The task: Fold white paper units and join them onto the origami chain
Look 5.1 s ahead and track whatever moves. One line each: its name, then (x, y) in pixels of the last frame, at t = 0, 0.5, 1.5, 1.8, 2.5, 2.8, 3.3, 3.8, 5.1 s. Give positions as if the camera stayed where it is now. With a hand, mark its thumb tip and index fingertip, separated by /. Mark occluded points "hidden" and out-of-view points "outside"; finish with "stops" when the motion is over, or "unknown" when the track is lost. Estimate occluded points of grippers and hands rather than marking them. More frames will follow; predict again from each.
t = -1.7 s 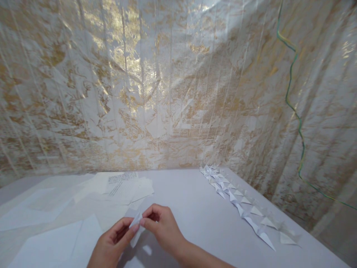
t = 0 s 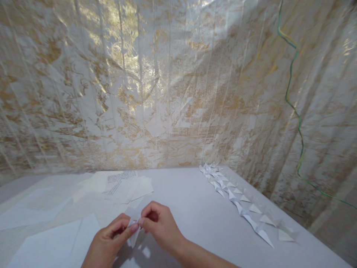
folded white origami unit: (135, 226) (133, 229) (141, 226) (141, 226) (143, 224) (143, 226) (143, 226) (146, 226) (149, 226)
left hand: (141, 223)/(134, 236) (138, 223)/(134, 233) (138, 223)/(136, 231) (138, 220)/(137, 229) (140, 222)/(138, 233) (140, 218)/(137, 229) (143, 220)/(140, 231) (143, 223)/(138, 236) (144, 224)/(139, 232)
right hand: (136, 223)/(142, 223) (139, 226)/(139, 229) (136, 223)/(147, 226) (136, 221)/(143, 227) (137, 221)/(146, 230) (138, 219)/(146, 227) (141, 218)/(147, 227) (142, 217)/(146, 226) (144, 218)/(148, 224)

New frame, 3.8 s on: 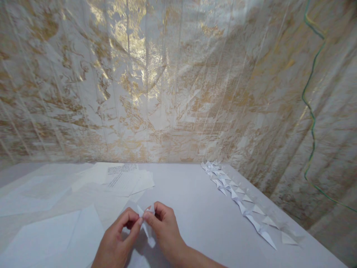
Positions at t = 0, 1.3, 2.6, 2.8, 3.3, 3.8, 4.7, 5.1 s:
folded white origami unit: (146, 221) (149, 221) (148, 221) (148, 222) (146, 220) (148, 221) (152, 220) (140, 214)
left hand: (143, 218)/(138, 231) (144, 219)/(138, 226) (145, 216)/(140, 226) (145, 216)/(139, 230) (146, 213)/(137, 228) (145, 216)/(142, 229) (150, 224)/(147, 233) (138, 209)/(134, 221)
right hand: (142, 212)/(146, 221) (144, 213)/(148, 218) (143, 218)/(141, 221) (143, 218)/(141, 222) (143, 218)/(142, 222) (144, 218)/(145, 225) (145, 211)/(150, 219) (150, 214)/(145, 210)

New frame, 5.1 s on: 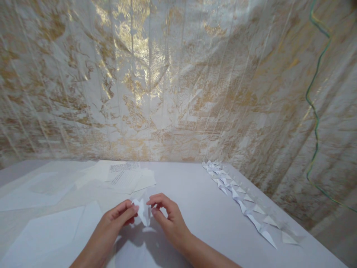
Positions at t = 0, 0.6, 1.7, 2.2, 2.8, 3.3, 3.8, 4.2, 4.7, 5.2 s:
folded white origami unit: (143, 211) (147, 216) (144, 211) (144, 208) (144, 219) (146, 215) (144, 217) (144, 216) (143, 219) (147, 225)
left hand: (141, 206)/(136, 217) (143, 211)/(135, 226) (145, 212)/(140, 218) (143, 211)/(134, 215) (151, 221)/(147, 232) (151, 222)/(151, 221) (150, 223)/(149, 227) (148, 222)/(147, 229) (150, 225)/(152, 227) (152, 224)/(149, 238)
right hand: (152, 211)/(148, 207) (150, 211)/(153, 213) (146, 207)/(150, 213) (146, 211)/(155, 209) (144, 214)/(147, 221) (152, 199)/(147, 201) (148, 210)/(144, 208) (148, 208)/(143, 216) (138, 225)/(143, 221) (146, 224)/(148, 220)

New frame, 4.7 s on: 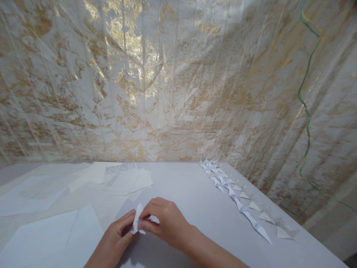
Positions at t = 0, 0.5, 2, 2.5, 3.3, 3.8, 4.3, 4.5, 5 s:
folded white origami unit: (139, 220) (144, 226) (220, 183) hidden hidden hidden hidden hidden hidden
left hand: (146, 226)/(148, 228) (148, 225)/(145, 239) (142, 224)/(144, 229) (118, 195)/(122, 181) (123, 191)/(123, 177) (123, 191)/(124, 178) (130, 194)/(129, 187) (126, 190)/(126, 190) (120, 193)/(118, 197)
right hand: (134, 227)/(139, 222) (143, 225)/(145, 221) (226, 193)/(218, 189) (156, 221)/(158, 218) (147, 217)/(140, 210) (147, 212)/(139, 204) (147, 207)/(140, 195) stops

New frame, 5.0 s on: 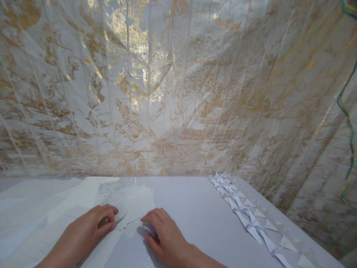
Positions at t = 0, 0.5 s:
right hand: (149, 241)/(140, 225) (154, 228)/(152, 204)

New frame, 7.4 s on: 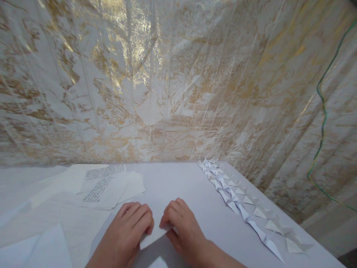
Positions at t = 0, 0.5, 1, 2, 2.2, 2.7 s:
cream paper sheet: (154, 233) (146, 237) (145, 236) (145, 235) (146, 236) (149, 236)
right hand: (168, 229)/(161, 230) (160, 255)/(158, 250) (155, 246)/(158, 247) (148, 254)/(149, 243) (155, 251)/(152, 244) (173, 244)/(164, 237)

